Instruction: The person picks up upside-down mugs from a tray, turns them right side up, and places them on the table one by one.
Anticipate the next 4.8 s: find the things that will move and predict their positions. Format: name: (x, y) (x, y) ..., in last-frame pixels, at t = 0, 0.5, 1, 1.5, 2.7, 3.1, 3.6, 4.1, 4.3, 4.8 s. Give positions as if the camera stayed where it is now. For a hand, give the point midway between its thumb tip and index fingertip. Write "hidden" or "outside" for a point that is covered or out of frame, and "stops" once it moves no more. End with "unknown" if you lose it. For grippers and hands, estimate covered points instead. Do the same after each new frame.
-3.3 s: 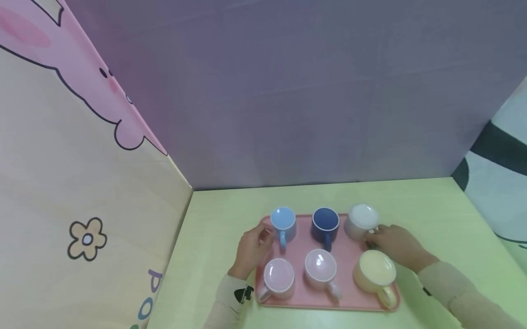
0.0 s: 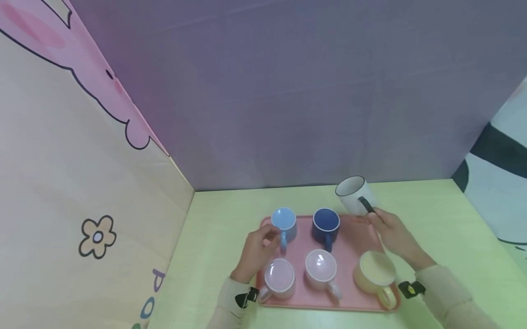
white mug with black handle: (357, 196) (355, 195) (349, 207) (342, 206) (333, 210) (332, 210) (329, 210) (329, 209) (325, 210) (306, 203)
left hand: (282, 235) (288, 230) (298, 229) (311, 229) (331, 233) (334, 233) (333, 233) (334, 235) (331, 235) (309, 228)
right hand: (365, 214) (358, 218) (354, 234) (345, 233) (334, 238) (335, 239) (336, 238) (336, 239) (342, 239) (369, 241)

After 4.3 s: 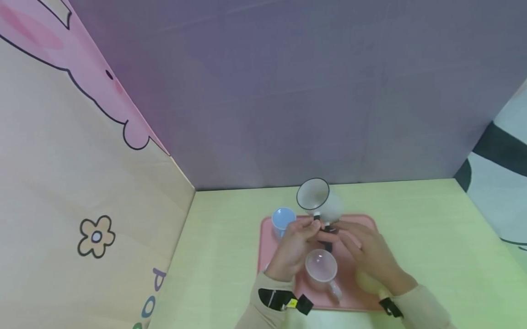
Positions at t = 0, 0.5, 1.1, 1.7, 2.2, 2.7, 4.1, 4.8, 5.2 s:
white mug with black handle: (319, 200) (301, 194) (272, 186) (257, 186) (254, 192) (249, 195) stops
left hand: (326, 225) (304, 219) (274, 207) (259, 203) (258, 203) (253, 207) (252, 209) (251, 209) (245, 213)
right hand: (338, 229) (364, 229) (375, 242) (388, 254) (389, 262) (388, 265) (388, 267) (393, 274) (394, 288)

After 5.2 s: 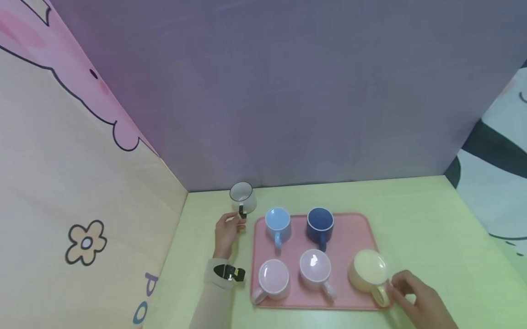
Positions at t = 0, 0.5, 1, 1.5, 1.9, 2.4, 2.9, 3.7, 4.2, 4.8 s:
yellow mug: (368, 271) (368, 271) (366, 267) (364, 262) (364, 256) (365, 250) (369, 248) (370, 226) (365, 216) (357, 211)
left hand: (239, 214) (238, 218) (242, 221) (244, 221) (247, 220) (249, 217) (251, 217) (260, 213) (273, 215) (293, 217)
right hand: (388, 286) (377, 296) (372, 300) (371, 290) (369, 280) (365, 271) (376, 259) (374, 241) (365, 241) (357, 238)

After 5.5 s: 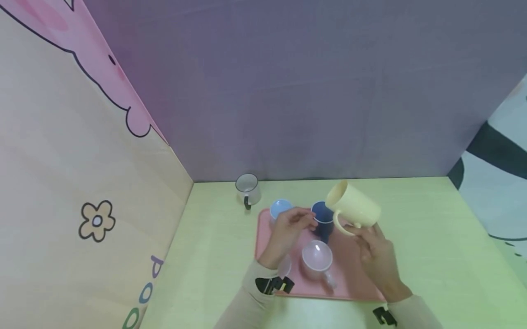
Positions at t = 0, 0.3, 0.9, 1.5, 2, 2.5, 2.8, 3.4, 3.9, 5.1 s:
yellow mug: (353, 205) (352, 205) (351, 207) (349, 207) (345, 208) (340, 207) (326, 198) (292, 172) (277, 171) (270, 180)
left hand: (316, 215) (323, 218) (331, 220) (331, 220) (336, 221) (335, 223) (325, 214) (291, 190) (277, 185) (271, 190)
right hand: (352, 232) (351, 232) (351, 235) (349, 235) (346, 234) (340, 236) (350, 235) (363, 248) (368, 257) (358, 273)

